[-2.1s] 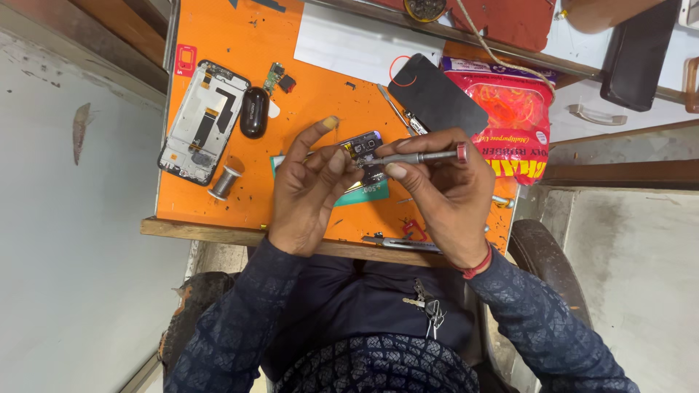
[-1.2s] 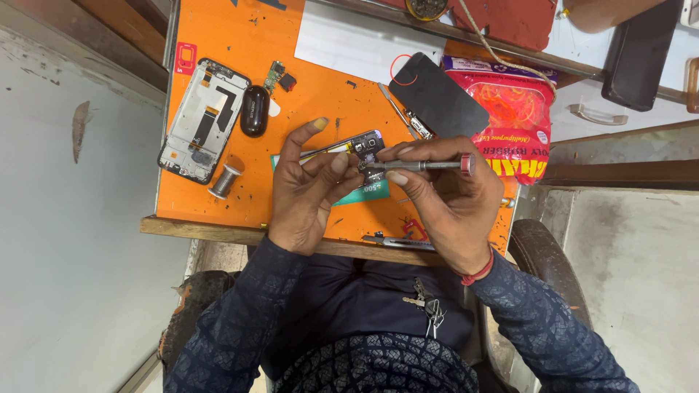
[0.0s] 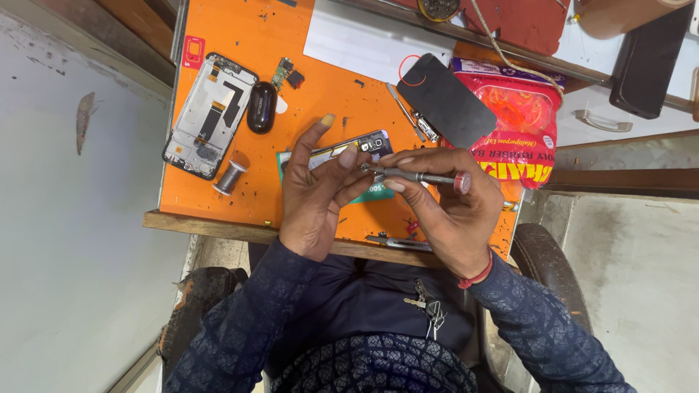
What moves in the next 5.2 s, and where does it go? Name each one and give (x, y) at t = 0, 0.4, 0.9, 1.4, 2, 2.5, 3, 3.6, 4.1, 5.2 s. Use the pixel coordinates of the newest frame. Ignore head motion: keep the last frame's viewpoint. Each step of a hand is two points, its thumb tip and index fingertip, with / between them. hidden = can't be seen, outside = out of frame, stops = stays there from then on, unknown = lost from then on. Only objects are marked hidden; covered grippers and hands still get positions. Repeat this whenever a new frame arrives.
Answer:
grey precision screwdriver with red cap: (417, 177) (413, 181) (426, 171) (407, 148) (404, 153) (397, 156) (398, 156) (414, 138) (410, 140) (395, 143)
left hand: (348, 157)/(332, 123) (348, 157)/(333, 130) (328, 144)/(322, 117) (357, 205)/(345, 120) (357, 207)/(343, 122) (357, 206)/(341, 124) (356, 206)/(342, 122) (352, 213)/(347, 125) stops
right hand: (400, 181)/(409, 167) (394, 184)/(406, 174) (405, 171)/(420, 160) (409, 156)/(405, 120) (400, 161)/(399, 127) (406, 161)/(397, 137) (409, 162)/(392, 131) (409, 143)/(422, 101) (410, 146)/(416, 108) (402, 145)/(384, 112)

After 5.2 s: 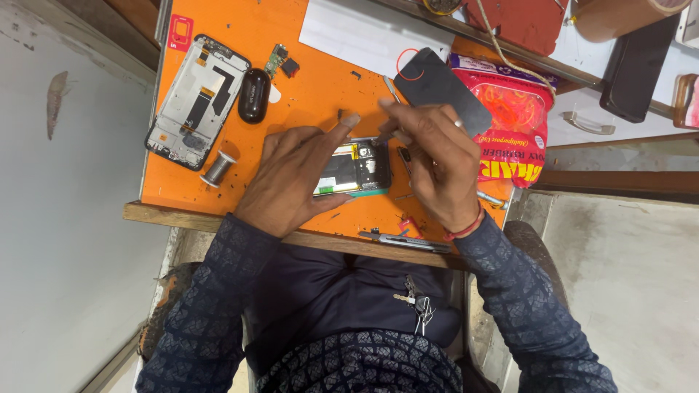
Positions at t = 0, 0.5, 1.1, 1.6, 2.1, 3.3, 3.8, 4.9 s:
grey precision screwdriver with red cap: (398, 133) (392, 132) (405, 127) (405, 135) (412, 130) (414, 141) (441, 162) (416, 173)
left hand: (349, 205)/(347, 116) (351, 203)/(347, 115) (354, 163)/(343, 114) (361, 165)/(351, 119) (351, 151)/(323, 98) (345, 140)/(320, 100) (345, 198)/(344, 114) (347, 198)/(340, 115)
right hand: (403, 136)/(388, 101) (396, 132)/(382, 103) (396, 136)/(425, 81) (391, 145)/(421, 90) (397, 139)/(430, 87) (403, 149)/(436, 131) (436, 166)/(470, 132) (420, 181)/(425, 147)

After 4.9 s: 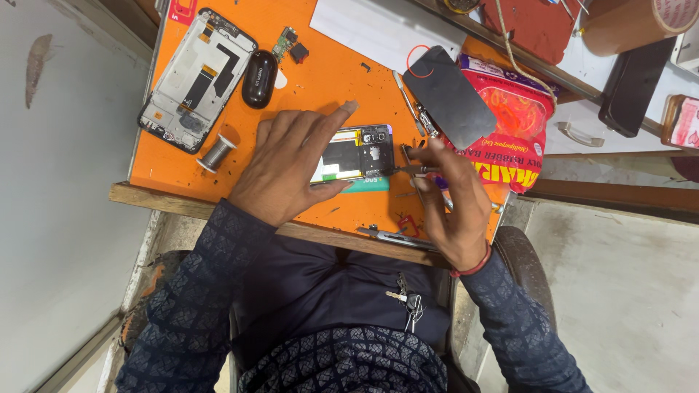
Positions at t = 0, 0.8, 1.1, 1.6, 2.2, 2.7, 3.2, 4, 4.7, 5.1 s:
grey precision screwdriver with red cap: (422, 169) (411, 167) (421, 163) (437, 160) (439, 160) (461, 164) (453, 176) (449, 180) (409, 178) (401, 178)
left hand: (348, 190)/(348, 103) (345, 188)/(347, 104) (345, 191)/(347, 103) (380, 171)/(379, 129) (379, 169)/(375, 136) (378, 156)/(353, 115) (378, 157)/(356, 123) (381, 155)/(358, 128) (341, 132)/(327, 108) (340, 133)/(328, 109)
right hand: (424, 177)/(435, 143) (428, 171)/(423, 147) (413, 171)/(430, 132) (431, 169)/(463, 124) (430, 169)/(470, 119) (448, 167)/(492, 148) (442, 181)/(481, 168) (438, 185)/(478, 176) (409, 186)/(414, 158) (404, 183)/(410, 156)

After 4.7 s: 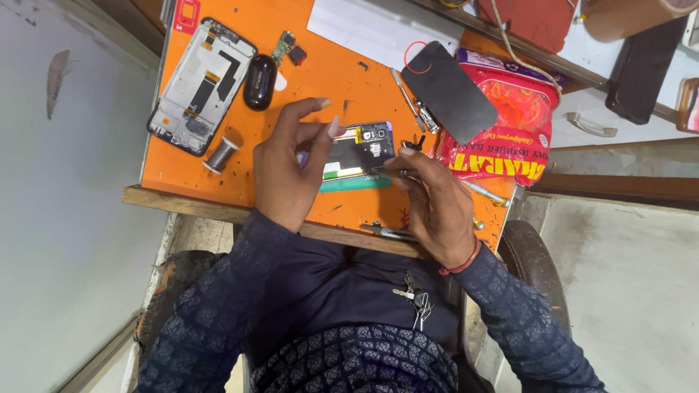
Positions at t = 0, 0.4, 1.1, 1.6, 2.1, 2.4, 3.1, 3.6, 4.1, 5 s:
grey precision screwdriver with red cap: (402, 170) (394, 171) (383, 169) (381, 169) (399, 160) (412, 152) (426, 142) (439, 149) (434, 154) (430, 138)
left hand: (334, 127)/(320, 105) (333, 129)/(321, 106) (334, 132)/(324, 105) (334, 132)/(324, 107) (344, 140)/(334, 119) (359, 153)/(359, 136) (367, 158)/(362, 133) (365, 148)/(358, 126) (366, 150)/(356, 123) (332, 125)/(332, 111)
right hand: (404, 179)/(405, 150) (399, 176)/(401, 148) (381, 170)/(379, 149) (378, 172)/(376, 147) (391, 169)/(394, 128) (411, 157)/(430, 116) (422, 150)/(459, 93) (432, 154)/(470, 125) (428, 159)/(463, 131) (433, 142)/(444, 107)

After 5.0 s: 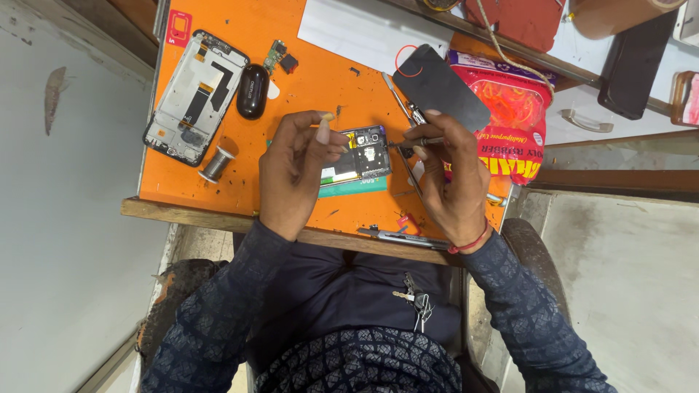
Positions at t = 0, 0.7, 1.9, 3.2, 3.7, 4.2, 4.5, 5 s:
grey precision screwdriver with red cap: (422, 142) (399, 149) (405, 140) (434, 143) (425, 156) (421, 160) (424, 159) (401, 170)
left hand: (325, 133)/(325, 119) (329, 136)/(330, 126) (334, 140)/(329, 121) (351, 148)/(341, 126) (352, 147)/(340, 127) (352, 147)/(341, 130) (344, 140)/(339, 127) (327, 131)/(324, 121)
right hand: (425, 146)/(433, 112) (411, 154)/(404, 129) (402, 147)/(410, 109) (421, 148)/(458, 121) (417, 161)/(451, 145) (416, 167)/(445, 152) (418, 166)/(444, 148) (397, 174)/(396, 144)

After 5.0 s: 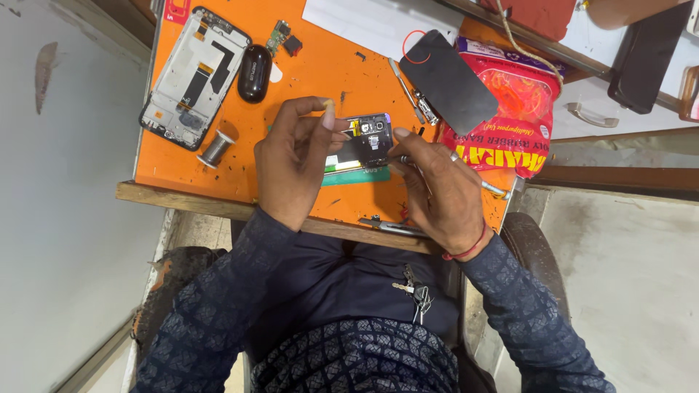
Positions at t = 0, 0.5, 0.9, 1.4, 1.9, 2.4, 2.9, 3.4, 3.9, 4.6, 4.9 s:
grey precision screwdriver with red cap: (406, 159) (410, 158) (412, 157) (427, 153) (427, 155) (429, 153) (408, 162) (406, 162) (396, 164) (403, 157) (402, 158)
left hand: (330, 117)/(327, 107) (330, 118)/(326, 109) (332, 120)/(327, 108) (377, 170)/(374, 118) (376, 165)/(378, 117) (377, 172)/(375, 112) (362, 179)/(368, 114) stops
right hand: (402, 164)/(403, 132) (405, 163)/(408, 128) (413, 161)/(413, 129) (424, 155)/(445, 123) (422, 158)/(445, 124) (425, 157)/(451, 120) (405, 164)/(410, 138) (403, 165)/(408, 137) (391, 169)/(398, 139) (419, 168)/(407, 132) (423, 171)/(400, 137)

